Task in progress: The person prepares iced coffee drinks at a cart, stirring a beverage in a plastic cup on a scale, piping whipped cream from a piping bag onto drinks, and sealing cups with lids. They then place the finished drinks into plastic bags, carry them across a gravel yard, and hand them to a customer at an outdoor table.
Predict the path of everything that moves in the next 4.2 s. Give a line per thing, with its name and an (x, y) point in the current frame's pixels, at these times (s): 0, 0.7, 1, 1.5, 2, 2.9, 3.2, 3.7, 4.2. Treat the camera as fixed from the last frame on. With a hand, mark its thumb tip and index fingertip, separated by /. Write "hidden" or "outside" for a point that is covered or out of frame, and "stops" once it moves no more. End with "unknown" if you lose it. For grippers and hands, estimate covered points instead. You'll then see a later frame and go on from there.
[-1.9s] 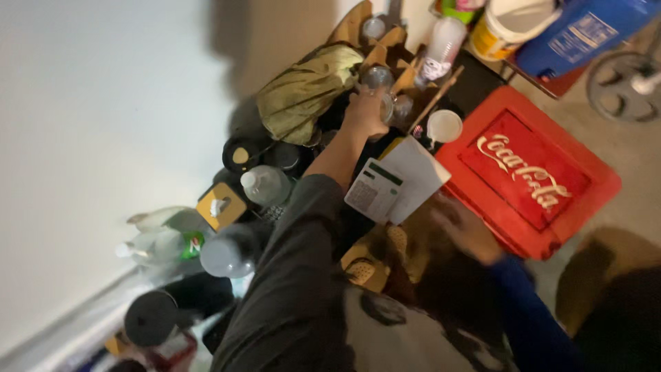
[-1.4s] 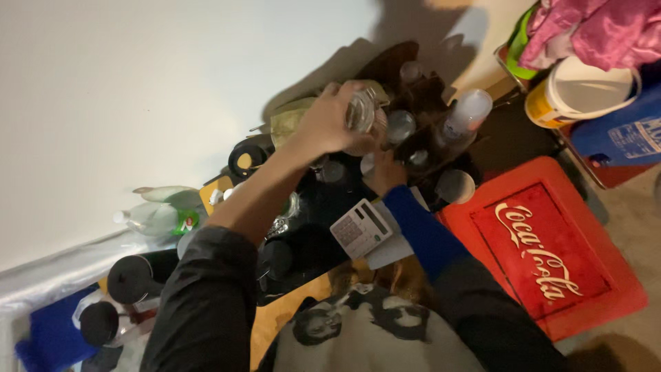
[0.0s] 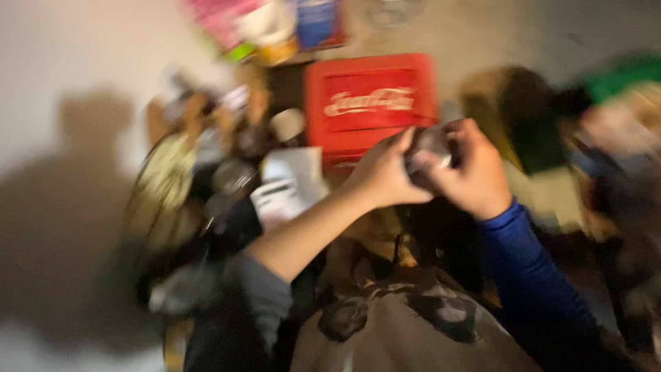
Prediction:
glass jar of dark crumbs: (429, 160) outside outside outside outside outside outside outside outside
silver metal jar lid: (435, 148) outside outside outside stops
left hand: (434, 196)/(421, 127) outside outside outside outside outside outside outside outside
right hand: (420, 161)/(441, 138) outside outside outside outside outside outside outside outside

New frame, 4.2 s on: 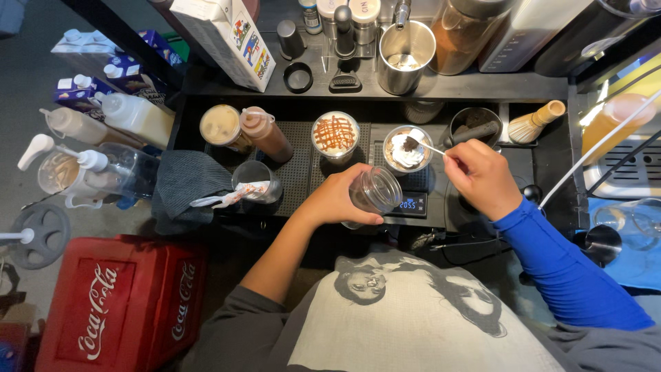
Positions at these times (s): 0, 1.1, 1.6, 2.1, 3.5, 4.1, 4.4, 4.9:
glass jar of dark crumbs: (375, 191) (372, 220) (279, 267) outside outside outside outside outside
silver metal jar lid: (330, 208) (330, 208) (311, 203) outside outside outside outside outside
small white plastic spoon: (429, 147) (380, 216) (282, 260) hidden hidden hidden hidden hidden
left hand: (378, 221)/(377, 175) (377, 250)/(375, 196) (298, 290)/(274, 250) outside/(180, 367) outside outside outside outside
right hand: (447, 160)/(449, 157) (398, 228)/(399, 223) (317, 224)/(299, 193) outside outside outside outside outside

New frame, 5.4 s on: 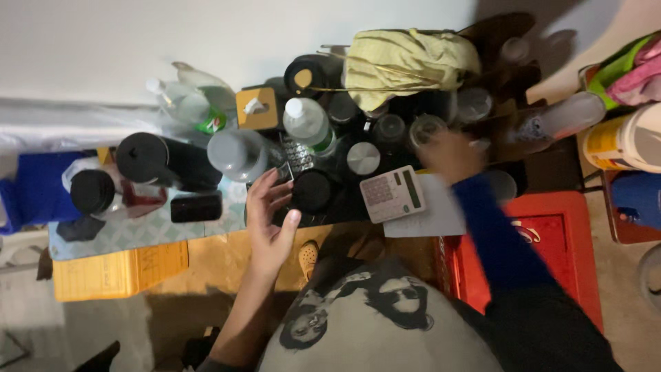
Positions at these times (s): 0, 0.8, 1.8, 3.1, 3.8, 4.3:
clear plastic dome lid: (476, 156) (489, 170) outside outside hidden hidden
left hand: (299, 210)/(276, 176) (382, 217)/(388, 194) outside outside outside outside
right hand: (417, 150)/(428, 146) (469, 196)/(496, 174) outside outside outside outside

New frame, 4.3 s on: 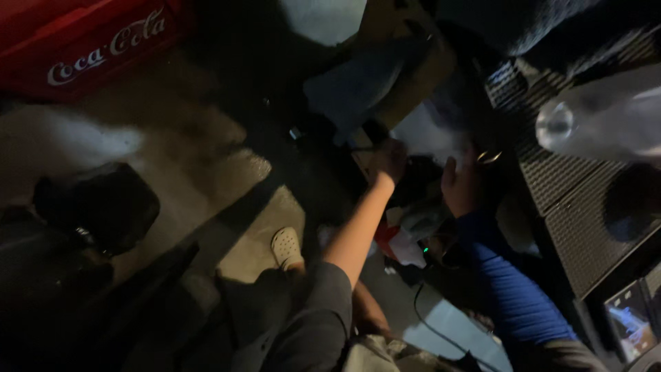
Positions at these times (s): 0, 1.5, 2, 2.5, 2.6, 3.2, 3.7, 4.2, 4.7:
left hand: (412, 143)/(402, 135) (397, 147)/(392, 138) (409, 167)/(403, 172) (409, 131)/(404, 135) (412, 137)/(402, 145) (439, 144)/(414, 134) (437, 136)/(436, 127) (417, 135)/(418, 134) (404, 138)/(402, 137)
right hand: (448, 152)/(467, 128) (451, 153)/(453, 146) (439, 166)/(446, 163) (447, 166)/(450, 165) (447, 172)/(448, 165) (447, 165)/(459, 145) (436, 167)/(444, 151) (424, 144)/(433, 130) (438, 140)/(450, 118)

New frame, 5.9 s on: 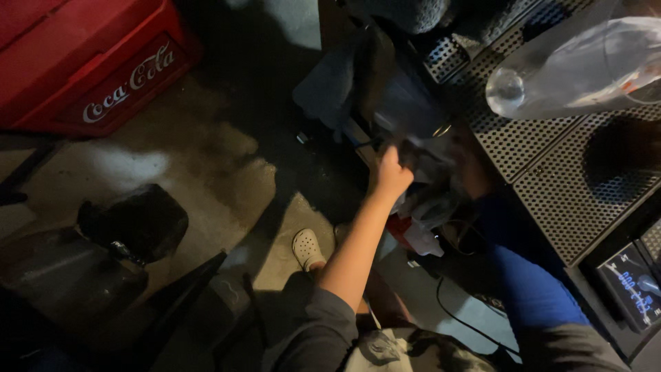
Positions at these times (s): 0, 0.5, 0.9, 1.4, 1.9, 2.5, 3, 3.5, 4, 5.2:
translucent plastic bag: hidden (442, 157) (453, 152) (439, 229) (435, 222) (401, 327) (405, 317) (409, 307) (414, 295) outside
translucent plastic bag: hidden hidden hidden hidden hidden hidden hidden hidden (346, 263) (660, 330)
left hand: (416, 149)/(405, 116) (440, 158)/(432, 113) (448, 157)/(436, 128) (444, 134)/(444, 110) (433, 135)/(427, 115) (440, 135)/(433, 123) (415, 147)/(410, 120) (424, 167)/(413, 132) (385, 218)/(384, 213) outside
right hand: (445, 152)/(445, 139) (452, 163)/(448, 150) (451, 190)/(448, 178) (473, 284)/(473, 285) (445, 250)/(463, 242) (395, 303)/(391, 291) (416, 158)/(430, 129) (421, 164)/(434, 134) (434, 223)/(432, 215) outside/(642, 330)

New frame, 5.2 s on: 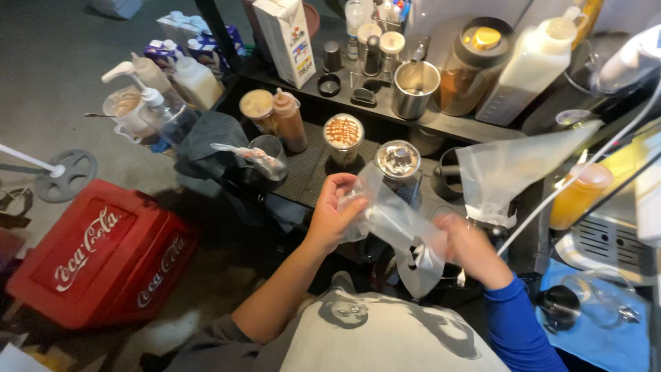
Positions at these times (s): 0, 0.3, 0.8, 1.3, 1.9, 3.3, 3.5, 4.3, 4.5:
translucent plastic bag: (398, 225) (368, 221) (333, 260) (324, 254) (319, 242) (305, 244) (298, 245) (354, 188) (347, 183)
iced coffee cup with caramel drizzle: (344, 138) (344, 138) (344, 138) (344, 138) (344, 138) (362, 146) (367, 144) (352, 128) (364, 142)
left hand: (361, 202)/(353, 180) (331, 208)/(320, 190) (328, 242)/(326, 244) (316, 237)/(315, 242) (315, 240)/(319, 238) (308, 259)/(297, 229) (303, 260)/(292, 228) (378, 187)/(352, 148) (370, 190)/(344, 148)
right hand: (446, 222)/(438, 234) (410, 240)/(402, 240) (321, 256)/(336, 256) (332, 241)/(344, 250) (332, 235)/(330, 235) (344, 151)/(389, 124) (350, 146)/(388, 124) (348, 144)/(387, 85) (336, 151)/(372, 94)

